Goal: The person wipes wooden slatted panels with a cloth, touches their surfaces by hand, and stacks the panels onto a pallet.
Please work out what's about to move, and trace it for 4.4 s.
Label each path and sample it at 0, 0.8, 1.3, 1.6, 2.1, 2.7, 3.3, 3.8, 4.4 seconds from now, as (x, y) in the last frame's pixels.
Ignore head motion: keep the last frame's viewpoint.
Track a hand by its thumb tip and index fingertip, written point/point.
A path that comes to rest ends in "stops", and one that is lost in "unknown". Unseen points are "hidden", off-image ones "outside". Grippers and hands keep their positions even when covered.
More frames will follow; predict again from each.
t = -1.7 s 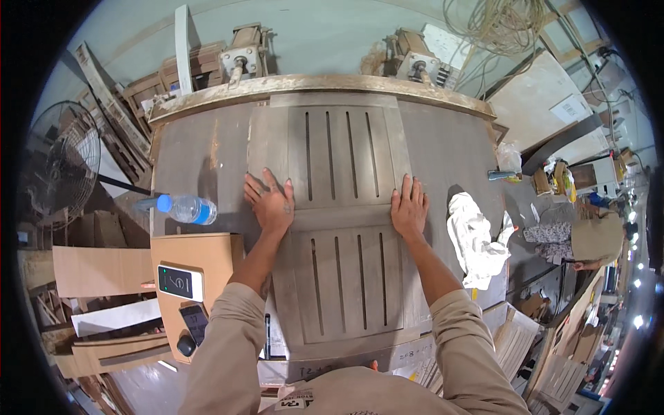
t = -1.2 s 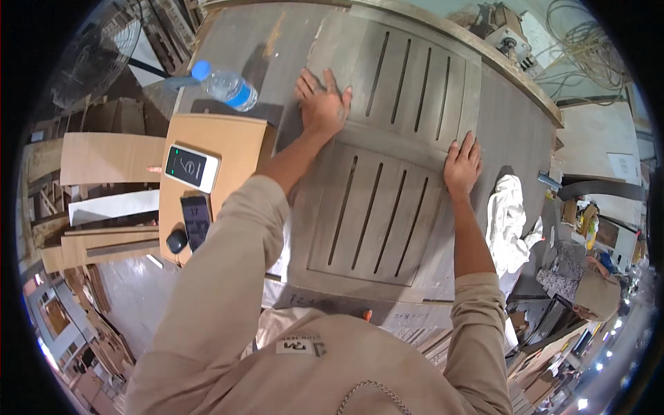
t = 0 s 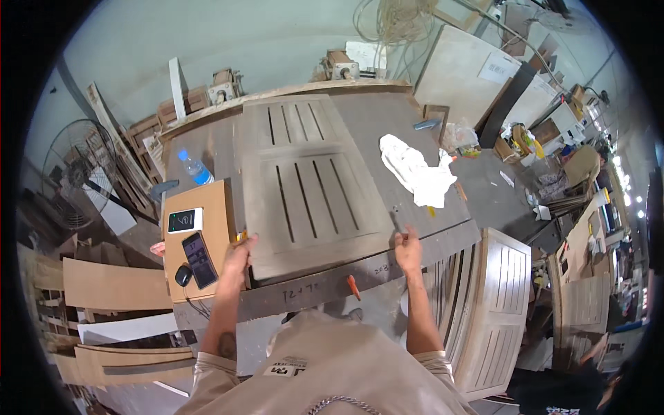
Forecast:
slatted wooden panel: (301, 154) (279, 169) (325, 174) (342, 175) (358, 180) (408, 130) (461, 400) outside outside
left hand: (254, 236)/(255, 244) (207, 262)/(193, 282) (311, 286)/(302, 293) (282, 252)/(287, 266) (312, 266)/(315, 269) (320, 196)/(322, 207) (394, 351)/(392, 351) outside outside
right hand: (400, 237)/(408, 226) (322, 302)/(315, 306) (369, 256)/(352, 243) (370, 247)/(379, 237) (346, 221)/(367, 217) (423, 282)/(439, 262) outside outside outside

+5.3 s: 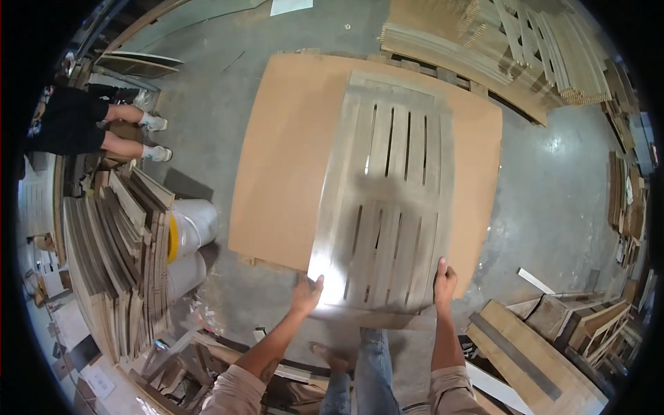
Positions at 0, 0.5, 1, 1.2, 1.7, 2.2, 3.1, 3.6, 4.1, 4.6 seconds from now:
slatted wooden panel: (389, 194) (378, 162) (378, 162) (378, 162) hidden hidden hidden hidden hidden hidden
slatted wooden panel: (81, 265) (81, 265) (81, 265) (81, 265) (100, 293) (119, 323) outside outside stops
left hand: (322, 278)/(304, 274) (313, 379)/(309, 376) (297, 414)/(302, 414) (293, 405)/(291, 402) (167, 360)/(176, 355) (140, 383)/(153, 377) outside outside stops
right hand: (443, 261)/(441, 275) (401, 277)/(404, 279) (293, 300)/(305, 295) (165, 297)/(160, 279) (116, 302)/(103, 290) (111, 322)/(100, 304) (140, 400)/(140, 387) outside outside outside

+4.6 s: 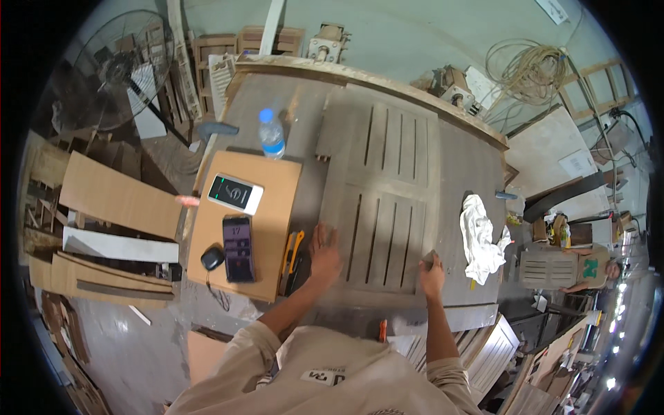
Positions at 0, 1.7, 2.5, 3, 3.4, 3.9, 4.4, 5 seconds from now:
slatted wooden panel: (386, 185) (372, 198) (373, 196) (372, 194) (374, 196) (375, 191) (379, 184) (392, 197)
left hand: (337, 256)/(333, 230) (346, 149)/(325, 133) (347, 149)/(327, 133) (346, 147)/(325, 132) (346, 148)/(325, 132) (345, 148)/(325, 132) (339, 256)/(315, 236) (335, 275)/(327, 276)
right hand: (422, 263)/(435, 251) (425, 183)/(440, 174) (426, 182)/(440, 174) (425, 180)/(439, 172) (426, 181)/(440, 174) (442, 238)/(442, 234) (409, 296)/(427, 290) (447, 298)/(456, 298)

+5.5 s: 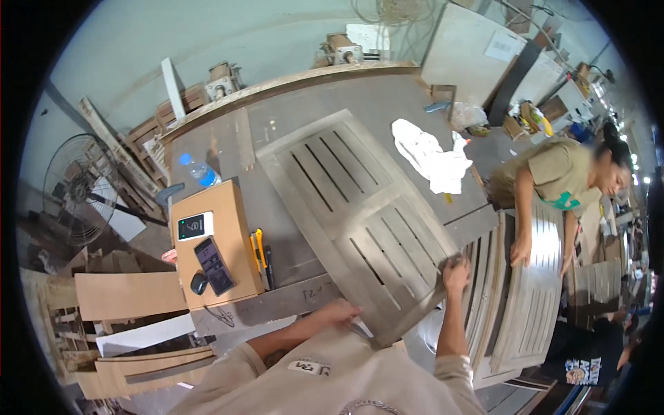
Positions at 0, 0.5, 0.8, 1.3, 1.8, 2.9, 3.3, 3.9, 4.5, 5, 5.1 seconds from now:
slatted wooden panel: (358, 207) (361, 216) (366, 218) (367, 218) (367, 219) (399, 202) (406, 174) (368, 207) (473, 240) (482, 372) (461, 382)
left hand: (361, 307)/(354, 317) (287, 171)/(287, 163) (283, 165)/(292, 155) (282, 165)/(293, 158) (273, 146)/(272, 141) (293, 125)/(319, 120) (307, 105)/(330, 101) (324, 197)/(331, 193) (376, 202)/(385, 186) (464, 340)/(479, 334) (467, 360)/(476, 358)
right hand: (449, 263)/(463, 256) (418, 308)/(437, 307) (420, 310)/(439, 310) (421, 310)/(440, 310) (421, 310)/(439, 308) (465, 311)/(472, 309) (478, 308)/(474, 313) (432, 315)/(441, 319) (471, 411)/(469, 399) outside outside

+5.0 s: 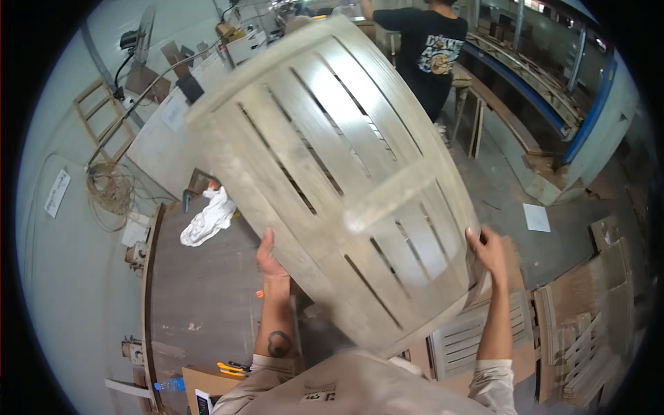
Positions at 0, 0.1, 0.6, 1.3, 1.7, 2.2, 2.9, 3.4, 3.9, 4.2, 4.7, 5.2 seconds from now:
slatted wooden panel: (368, 197) (387, 217) (470, 293) (459, 359) (486, 340) (489, 331) (489, 331) hidden hidden hidden hidden hidden
slatted wooden panel: (353, 137) (353, 137) (353, 137) (353, 137) (353, 137) (353, 137) (353, 137) (349, 165) (331, 189) (325, 195) (253, 222) (196, 306)
left hand: (264, 232)/(277, 215) (298, 226)/(315, 213) (417, 265)/(423, 268) (425, 339)/(415, 343) (464, 323)/(454, 317) (367, 367)/(366, 364) (375, 187)/(352, 198) (379, 196)/(345, 204) (326, 233)/(324, 250) (292, 240)/(300, 256) (231, 302)/(248, 313) (218, 340)/(233, 347)
right hand: (471, 231)/(477, 235) (483, 252)/(485, 268) (504, 361)/(492, 371) (457, 409)/outside (475, 381)/(462, 386) (433, 381)/(434, 386) (444, 327)/(441, 330) (458, 207)/(459, 205) (416, 189)/(422, 180) (409, 207)/(416, 214) (311, 212)/(322, 219) (224, 252)/(233, 249)

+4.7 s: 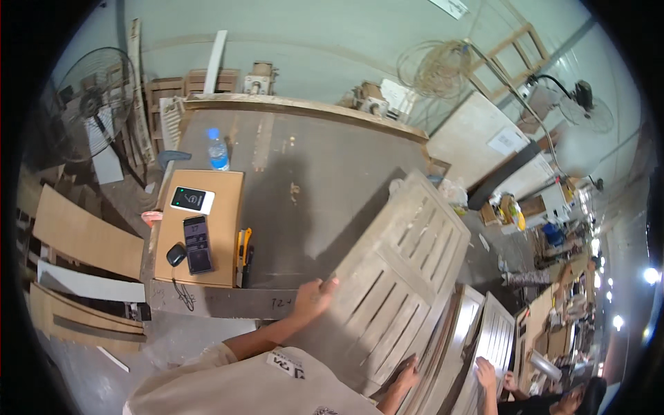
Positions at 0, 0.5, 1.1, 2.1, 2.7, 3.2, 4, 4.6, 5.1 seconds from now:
slatted wooden panel: (399, 272) (303, 193) (294, 186) (299, 187) (299, 190) (295, 194) stops
left hand: (323, 283)/(309, 295) (267, 241)/(258, 254) (262, 254)/(241, 247) (268, 260)/(249, 255) (262, 182)/(245, 174) (264, 171)/(240, 161) (260, 172)/(241, 160) stops
right hand: (412, 347)/(402, 353) (369, 239)/(371, 245) (344, 248)/(356, 235) (345, 249)/(362, 237) (344, 205)/(355, 200) (337, 179)/(353, 172) (333, 175)/(339, 166) stops

